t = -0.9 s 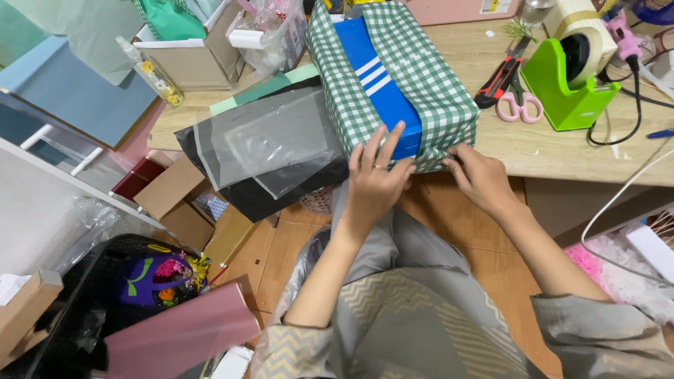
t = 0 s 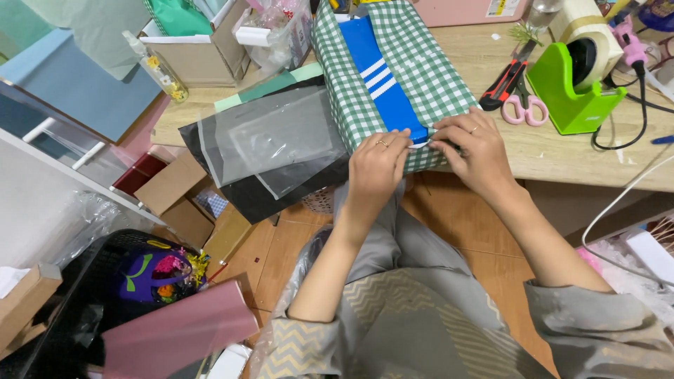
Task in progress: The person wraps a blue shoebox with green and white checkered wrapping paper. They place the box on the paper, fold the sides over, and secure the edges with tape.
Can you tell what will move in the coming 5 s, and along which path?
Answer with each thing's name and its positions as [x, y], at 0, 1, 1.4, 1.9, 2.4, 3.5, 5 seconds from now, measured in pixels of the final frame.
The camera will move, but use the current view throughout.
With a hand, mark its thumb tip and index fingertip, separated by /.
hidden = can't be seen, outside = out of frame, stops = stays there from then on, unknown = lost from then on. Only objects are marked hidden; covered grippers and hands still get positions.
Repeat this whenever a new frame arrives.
left hand: [408, 146]/[409, 145] [408, 137]/[409, 131] [413, 174]/[424, 143] [413, 158]/[425, 132] [407, 147]/[423, 137] [414, 169]/[419, 141] [416, 181]/[415, 145]
right hand: [431, 143]/[434, 141] [428, 131]/[430, 132] [428, 132]/[432, 134] [540, 84]/[535, 73] [598, 84]/[615, 76] [633, 113]/[638, 118] [400, 143]/[397, 139]

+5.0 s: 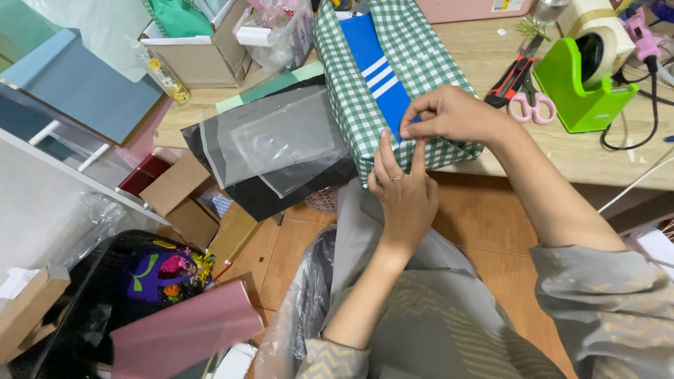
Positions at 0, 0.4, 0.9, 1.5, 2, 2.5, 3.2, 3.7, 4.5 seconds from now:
blue shoebox in green checkered wrapping paper: [396, 88] [398, 88] [398, 87] [398, 87] [399, 88] [397, 84] [389, 100] [407, 106] [492, 97]
left hand: [422, 180]/[421, 142] [419, 179]/[421, 143] [418, 177]/[421, 143] [413, 177]/[419, 140] [408, 179]/[422, 140] [408, 169]/[403, 141] [353, 147]/[329, 141] [344, 156]/[337, 139] [337, 145]/[325, 129]
right hand: [407, 141]/[404, 137] [408, 142]/[406, 144] [406, 138]/[404, 141] [417, 137]/[426, 121] [412, 140]/[430, 117] [428, 134]/[472, 92] [429, 169]/[469, 120] [441, 207]/[484, 156] [476, 202]/[497, 169]

